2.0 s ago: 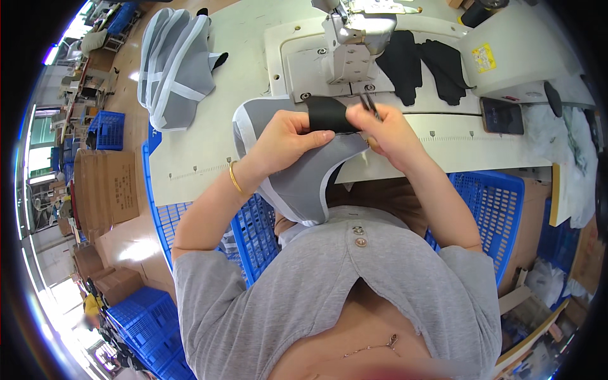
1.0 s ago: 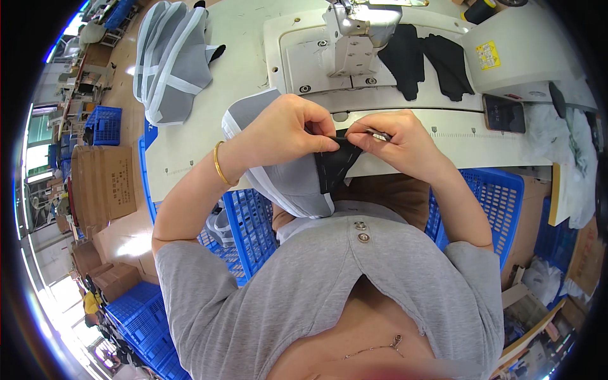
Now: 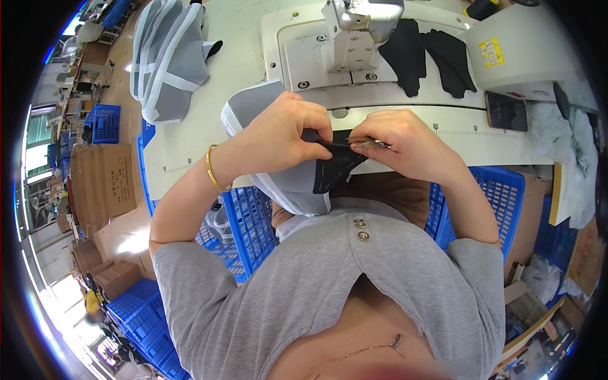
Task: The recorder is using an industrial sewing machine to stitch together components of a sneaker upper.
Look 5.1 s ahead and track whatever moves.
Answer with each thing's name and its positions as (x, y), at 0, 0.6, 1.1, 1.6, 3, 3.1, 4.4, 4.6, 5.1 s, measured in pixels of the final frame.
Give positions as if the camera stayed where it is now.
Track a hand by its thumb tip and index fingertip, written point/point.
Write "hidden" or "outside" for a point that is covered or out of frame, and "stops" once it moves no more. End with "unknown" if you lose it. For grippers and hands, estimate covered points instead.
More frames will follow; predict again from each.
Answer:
gray sneaker upper with black lining: (295, 173) (295, 173) (276, 139) (276, 76) (261, 34) (255, 28) (237, 9) stops
metal thread snips: (369, 144) (365, 149) (377, 120) (401, 50) (389, 41) (384, 40) (388, 41) (386, 40) (379, 40)
left hand: (327, 156)/(320, 145) (324, 151)/(320, 144) (300, 92)/(300, 85) (321, 5)/(332, 3) (265, 2)/outside (252, 14)/(253, 2) (330, 45)/(335, 20) (334, 47)/(351, 15) (328, 42)/(352, 16)
right hand: (359, 153)/(357, 140) (364, 155)/(363, 144) (351, 121)/(353, 113) (360, 46)/(357, 52) (353, 37)/(351, 45) (349, 38)/(347, 44) (355, 36)/(341, 35) (353, 34)/(339, 35) (351, 35)/(338, 39)

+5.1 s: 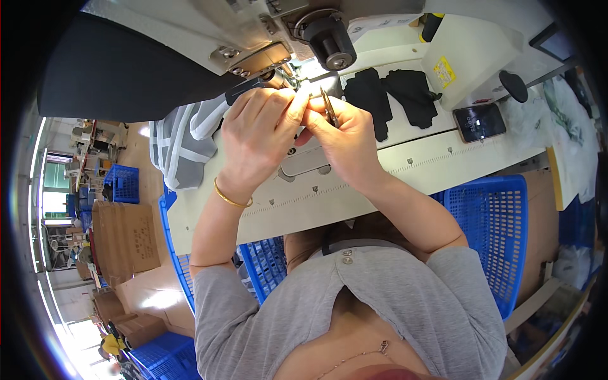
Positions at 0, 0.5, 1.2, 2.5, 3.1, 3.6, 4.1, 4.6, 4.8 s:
gray sneaker upper with black lining: (223, 107) (226, 101) (212, 99) (286, 95) (282, 222) (314, 220) stops
metal thread snips: (329, 108) (327, 111) (320, 116) (351, 137) (304, 196) (330, 171) stops
left hand: (291, 121)/(301, 98) (298, 108)/(299, 98) (290, 121)/(293, 97) (277, 103)/(274, 76) (249, 176)/(248, 179) (296, 166)/(304, 176) (303, 169)/(309, 178) (307, 169)/(314, 177) (309, 169)/(316, 178)
right hand: (306, 111)/(298, 116) (305, 115)/(296, 116) (300, 121)/(288, 110) (332, 139)/(315, 132) (291, 196)/(283, 174) (325, 182)/(328, 163) (327, 183)/(330, 166) stops

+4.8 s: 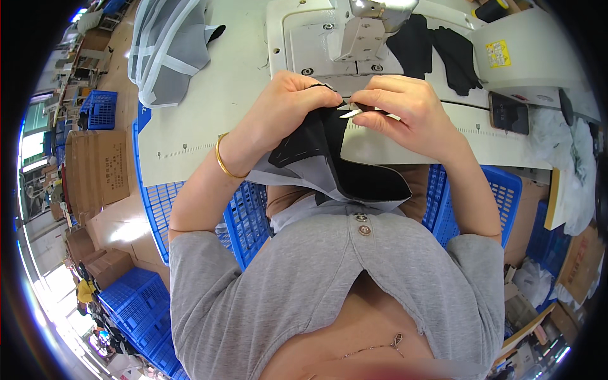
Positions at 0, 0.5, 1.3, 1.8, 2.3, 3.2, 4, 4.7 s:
gray sneaker upper with black lining: (328, 163) (337, 146) (334, 136) (336, 142) (338, 146) (342, 148) (344, 145) (346, 132)
metal thread snips: (363, 108) (370, 122) (387, 122) (360, 115) (360, 121) (362, 114) (361, 109) (399, 78)
left hand: (335, 96)/(339, 110) (324, 85)/(331, 89) (312, 88)/(317, 91) (310, 95)/(318, 96) (306, 100)/(317, 99) (316, 102)/(329, 102) (321, 101)/(332, 100) (333, 100)/(318, 74)
right hand: (356, 123)/(360, 102) (354, 132)/(357, 126) (368, 135)/(383, 103) (361, 122)/(364, 128) (355, 134)/(372, 115) (356, 127)/(375, 110) (358, 120)/(375, 104) (372, 76)/(377, 87)

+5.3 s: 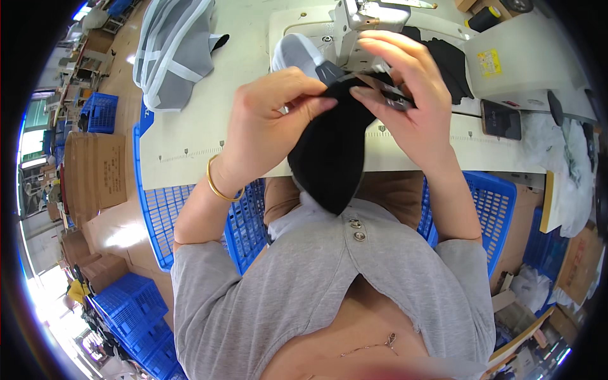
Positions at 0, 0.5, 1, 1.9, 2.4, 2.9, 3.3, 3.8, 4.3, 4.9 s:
gray sneaker upper with black lining: (330, 133) (333, 145) (331, 148) (341, 140) (181, 207) (201, 213) (201, 213) hidden hidden hidden
metal thread snips: (388, 92) (401, 73) (349, 128) (350, 87) (362, 97) (378, 120) (360, 103) (369, 106) (332, 145) (449, 72)
gray sneaker upper with black lining: (184, 59) (184, 59) (184, 59) (184, 59) (184, 59) (204, 67) (296, 105) (312, 130) (296, 149) (319, 155)
left hand: (322, 97)/(316, 89) (319, 135)/(351, 93) (329, 135)/(346, 86) (334, 117)/(338, 96) (156, 213)/(158, 207) (186, 73)/(182, 70) (292, 150)/(292, 130) (306, 173)/(308, 156) (264, 130)/(275, 112) (311, 121)/(295, 131)
right hand: (363, 81)/(374, 59) (375, 75)/(382, 68) (342, 141)/(358, 122) (349, 99)/(363, 89) (360, 104)/(357, 99) (360, 113)/(352, 116) (335, 106)/(333, 95) (337, 111)/(343, 99) (322, 148)/(321, 127) (442, 80)/(447, 70)

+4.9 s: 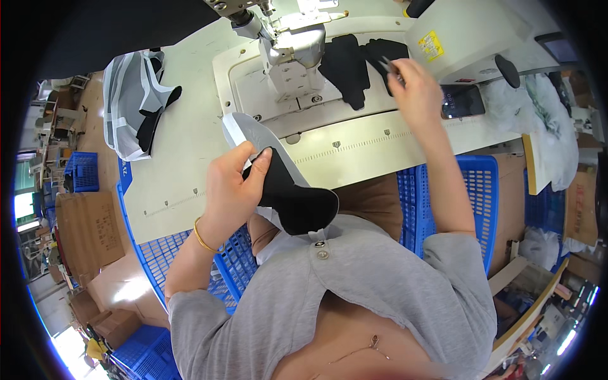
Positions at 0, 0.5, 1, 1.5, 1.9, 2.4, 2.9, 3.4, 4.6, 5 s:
metal thread snips: (391, 69) (405, 53) (391, 50) (431, 77) (435, 89) (349, 159) (313, 145) (315, 143) (314, 140) (341, 147)
gray sneaker upper with black lining: (280, 185) (290, 180) (289, 180) (284, 182) (285, 181) (268, 176) (277, 178) (280, 180) (288, 176) (300, 185)
black fabric panel: (385, 57) (385, 57) (389, 67) (391, 99) (397, 118) (287, 219) (270, 176) (275, 176) stops
left hand: (263, 157)/(251, 170) (271, 146)/(256, 160) (269, 147)/(253, 163) (260, 145)/(257, 152) (261, 145)/(256, 153) (254, 141)/(263, 141) (247, 146)/(268, 142) (250, 147)/(273, 141) (269, 146)/(273, 141) (264, 150)/(265, 139)
right hand: (386, 79)/(388, 68) (400, 62)/(401, 55) (390, 59)/(395, 47) (418, 93)/(415, 90) (419, 109)/(420, 107) (318, 184)/(320, 179) (291, 162)/(293, 167) (297, 161)/(300, 168) (307, 156)/(311, 164) (319, 150)/(322, 144)

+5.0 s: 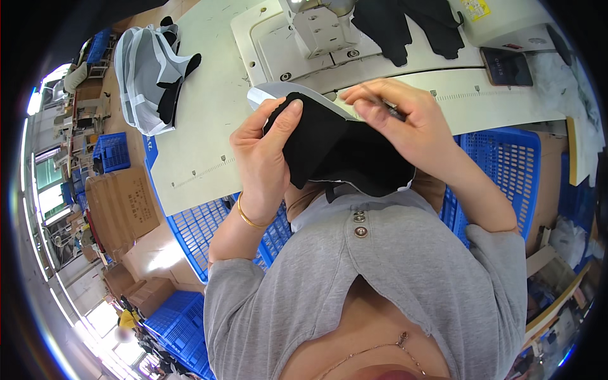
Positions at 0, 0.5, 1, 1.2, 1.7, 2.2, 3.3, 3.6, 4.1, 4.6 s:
metal thread snips: (385, 105) (357, 105) (350, 24) (349, 7) (349, 10) (347, 16) (348, 10) (364, 18) (362, 4) (360, 8)
gray sneaker upper with black lining: (337, 147) (328, 138) (325, 80) (328, 71) (324, 76) (325, 74) (322, 66) (319, 62) (320, 54) (308, 50)
black fabric panel: (309, 138) (297, 115) (277, 39) (278, 30) (276, 28) (275, 3) (234, 1) outside outside (233, 2)
left hand: (294, 109)/(294, 96) (281, 79)/(283, 73) (276, 4)/outside outside outside (280, 46)/(274, 23) (278, 38)/(288, 12) (281, 32)/(288, 1) (278, 24)/outside (246, 9)/(209, 8)
right hand: (360, 108)/(362, 102) (339, 115)/(335, 102) (326, 34)/(331, 48) (327, 20)/(333, 36) (325, 21)/(331, 37) (326, 23)/(331, 40) (326, 38)/(305, 18) (346, 49)/(320, 26) (346, 34)/(316, 16) (344, 34)/(316, 18)

